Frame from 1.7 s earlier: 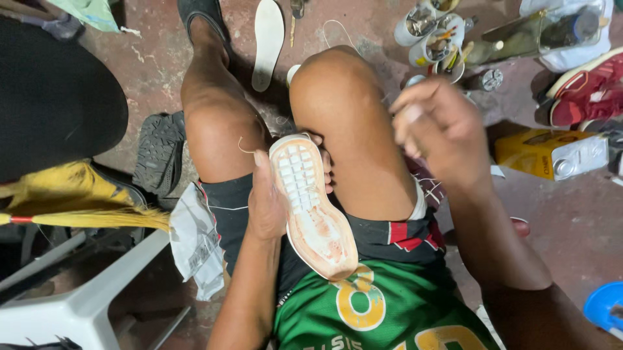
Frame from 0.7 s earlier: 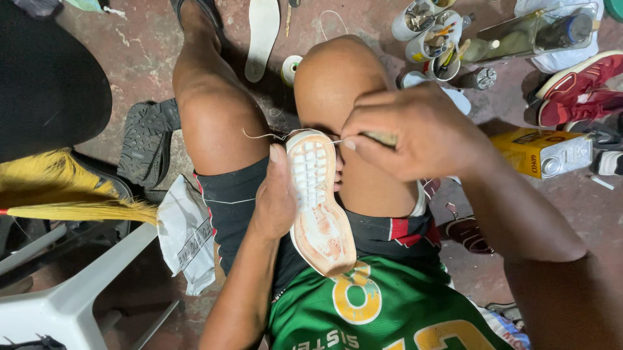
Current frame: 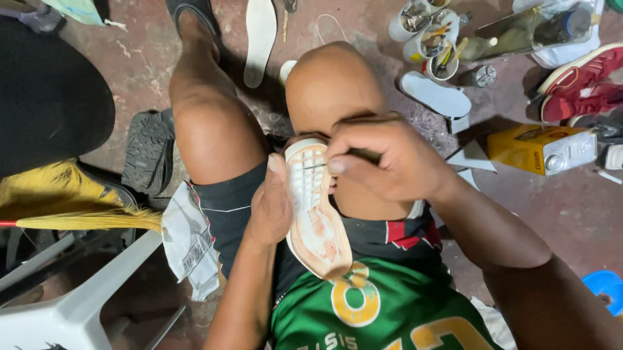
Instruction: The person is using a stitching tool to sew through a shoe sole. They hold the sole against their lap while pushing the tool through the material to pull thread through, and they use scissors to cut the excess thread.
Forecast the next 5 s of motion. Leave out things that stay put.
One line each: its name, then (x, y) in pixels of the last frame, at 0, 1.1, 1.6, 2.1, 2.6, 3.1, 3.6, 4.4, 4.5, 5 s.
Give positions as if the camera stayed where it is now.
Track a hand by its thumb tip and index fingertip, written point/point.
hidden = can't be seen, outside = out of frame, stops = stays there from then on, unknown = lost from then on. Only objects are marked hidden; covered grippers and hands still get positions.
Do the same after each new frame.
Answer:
white rubber shoe sole: (313, 208) (265, 218) (287, 218) (305, 210) (309, 216) stops
wooden-handled stitching awl: (350, 157) hidden (340, 155) (523, 141) (448, 169) (451, 136) (383, 156) (376, 161) (374, 159) (402, 159)
white sewing thread: hidden hidden hidden (400, 142) (372, 122) (367, 122) (394, 119) (372, 123) (373, 121) (372, 132)
left hand: (268, 157)/(319, 149) (222, 155)/(291, 160) (257, 152)/(312, 159) (274, 130)/(337, 147) (293, 139)/(336, 158) (293, 141)/(339, 162) (305, 141)/(346, 165) (304, 143)/(345, 161) (307, 143)/(345, 169) (296, 141)/(344, 165)
right hand: (341, 162)/(344, 163) (521, 122)/(505, 98) (311, 166)/(327, 149) (495, 141)/(504, 151) (423, 157)/(416, 140) (422, 143)/(422, 132) (379, 164)/(364, 135) (385, 172)/(370, 150) (386, 172)/(372, 152) (386, 164)/(376, 148)

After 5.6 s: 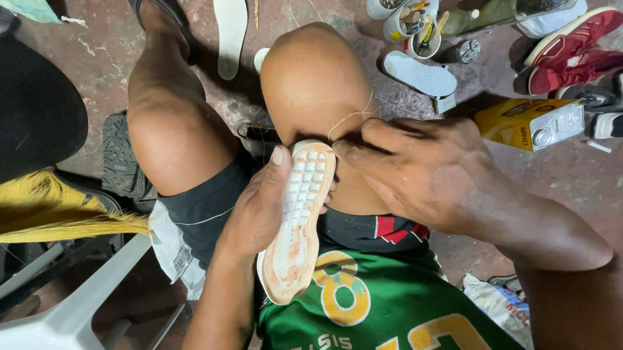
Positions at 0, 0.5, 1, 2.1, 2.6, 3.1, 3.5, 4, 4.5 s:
white rubber shoe sole: (297, 220) (296, 216) (293, 219) (279, 224) (279, 194) (301, 160) (287, 145) (259, 153) (253, 157)
wooden-handled stitching awl: (352, 146) (363, 138) (385, 150) (350, 141) (476, 113) (455, 101) (405, 97) (397, 105) (323, 158)
white sewing thread: (349, 117) (352, 136) (357, 157) hidden (393, 128) (382, 139) (373, 148) hidden hidden
left hand: (276, 150)/(326, 165) (273, 138)/(329, 162) (286, 160)/(329, 185) (268, 148)/(320, 165) (300, 116)/(335, 142) (371, 105)/(333, 114) (251, 190)/(275, 208) (299, 168)/(323, 160) (315, 160)/(325, 147)
right hand: (368, 175)/(344, 147) (346, 158)/(342, 149) (354, 182)/(379, 169) (323, 175)/(332, 152) (450, 116)/(462, 121) (442, 102)/(430, 79) (382, 105)/(382, 110) (370, 109)/(365, 112) (330, 161)/(316, 145)

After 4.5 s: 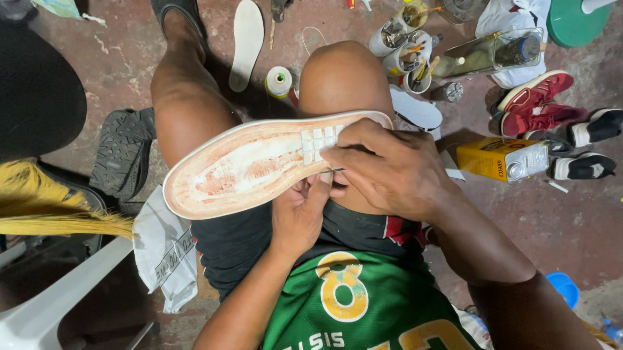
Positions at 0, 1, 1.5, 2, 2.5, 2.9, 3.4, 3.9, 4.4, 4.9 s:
white rubber shoe sole: (273, 163) (277, 162) (298, 142) (306, 130) (306, 138) (319, 168) (239, 113) (284, 121) (313, 151) (310, 172)
wooden-handled stitching awl: (341, 169) (409, 144) (414, 129) (418, 127) (419, 118) (401, 134) (464, 113) (438, 98) (424, 128) (452, 139)
white sewing thread: hidden hidden (380, 161) (385, 161) (386, 161) hidden hidden hidden (383, 120) (391, 131)
left hand: (328, 172)/(337, 161) (319, 174)/(334, 167) (323, 183)/(322, 176) (335, 154)/(324, 151) (317, 197)/(331, 211) (325, 168)/(312, 154) (231, 93)/(234, 90) (274, 96)/(277, 59) (321, 126)/(327, 87) (338, 146)/(342, 87)
right hand: (346, 173)/(336, 156) (383, 137)/(383, 117) (386, 122)/(387, 108) (388, 120)/(387, 106) (392, 112)/(382, 102) (374, 128)/(366, 117) (440, 108)/(443, 117) (429, 98)/(422, 93) (398, 136)/(396, 137) (435, 139)/(431, 124)

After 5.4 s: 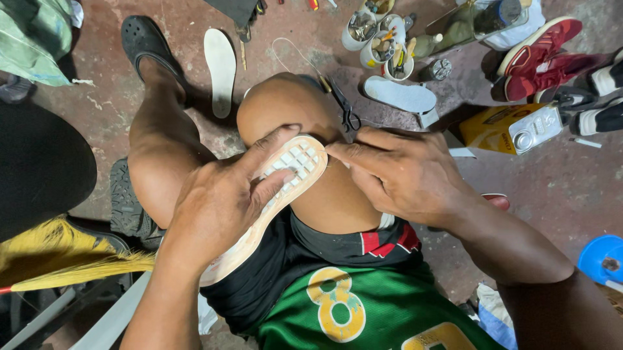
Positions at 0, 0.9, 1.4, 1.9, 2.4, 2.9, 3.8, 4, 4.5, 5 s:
white rubber shoe sole: (265, 209) (267, 208) (275, 204) (255, 206) (252, 212) (212, 207) (208, 221) (208, 221) (193, 207) (120, 233)
wooden-handled stitching awl: (343, 158) (343, 159) (357, 151) (420, 122) (334, 154) (339, 148) (333, 159) (334, 158) (327, 159) (295, 136)
white sewing thread: hidden hidden (348, 152) (361, 139) (265, 140) (262, 123) (263, 132) (265, 131) (251, 135) (294, 155)
left hand: (293, 176)/(289, 125) (291, 180)/(293, 132) (299, 173)/(303, 121) (276, 176)/(283, 128) (271, 191)/(274, 142) (264, 196)/(286, 180) (282, 179)/(285, 166) (285, 178)/(290, 166) (270, 168)/(274, 155) (188, 189)/(190, 177)
right hand: (356, 168)/(331, 147) (340, 158)/(331, 158) (343, 162)/(350, 156) (420, 143)/(424, 134) (309, 163)/(308, 157) (309, 158)/(311, 166) (352, 177)/(328, 152) (352, 174)/(328, 149) (336, 161)/(331, 165) (365, 150)/(355, 150)

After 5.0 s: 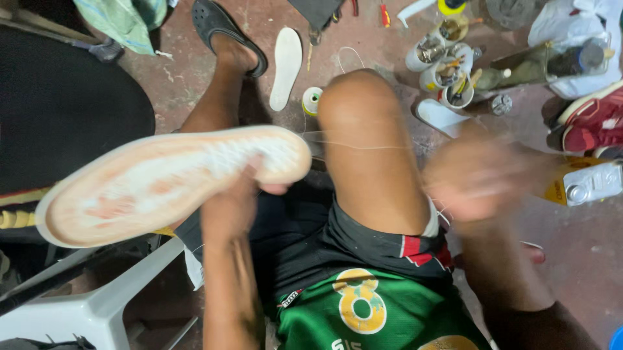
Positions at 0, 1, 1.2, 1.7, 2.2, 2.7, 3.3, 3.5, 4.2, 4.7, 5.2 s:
white rubber shoe sole: (175, 183) (139, 132) (125, 140) (96, 154) (217, 100) (255, 95) (260, 82) (254, 88) (280, 76) (161, 116) (244, 108)
wooden-handled stitching awl: (367, 129) (314, 68) (288, 83) (297, 114) (479, 135) (414, 138) (431, 144) (419, 138) (435, 149) (426, 143) (416, 136)
white sewing thread: (360, 147) (278, 48) (300, 62) (355, 97) (409, 132) hidden hidden hidden hidden hidden hidden
left hand: (245, 157)/(247, 147) (217, 111)/(199, 73) (207, 118)/(190, 85) (156, 120)/(158, 86) (314, 99)/(320, 71) (346, 94)/(344, 72) (349, 97)/(348, 80) (353, 92)/(354, 78) (361, 93)/(364, 83) (226, 90)/(219, 75) (347, 108)/(349, 94)
right hand: (436, 156)/(424, 154) (283, 78)/(296, 82) (268, 92)/(259, 58) (278, 132)/(293, 128) (474, 132)/(466, 122) (418, 152)/(411, 129) (411, 142)/(409, 131) (409, 142)/(413, 142) (423, 160)/(424, 160) (503, 148)/(495, 139) (417, 144)/(407, 126)

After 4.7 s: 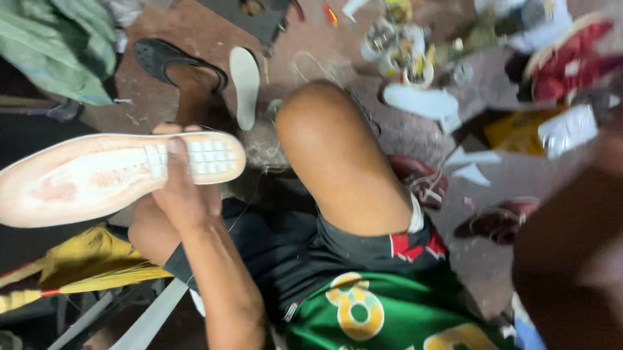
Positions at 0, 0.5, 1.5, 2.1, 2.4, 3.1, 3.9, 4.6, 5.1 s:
white rubber shoe sole: (117, 175) (190, 159) (204, 126) (200, 123) (225, 132) (293, 162) (303, 167) (279, 157) (247, 159)
wooden-handled stitching awl: (372, 165) (360, 160) (398, 145) (371, 154) (377, 152) (358, 128) (362, 131) (358, 159) hidden
left hand: (179, 140)/(171, 127) (292, 143)/(292, 130) (299, 129)/(300, 119) (301, 125)/(305, 127) (301, 132)/(301, 123) (356, 199)/(356, 179) (268, 160)/(291, 170) (209, 122)/(222, 105) (176, 164)/(240, 98)
right hand: (448, 158)/(439, 150) (363, 167)/(350, 152) (374, 150)/(367, 143) (365, 158)/(356, 149) (364, 160)/(361, 157) (334, 139)/(328, 122) (340, 145)/(336, 130) (356, 173)/(345, 162) (312, 223)/(310, 198)

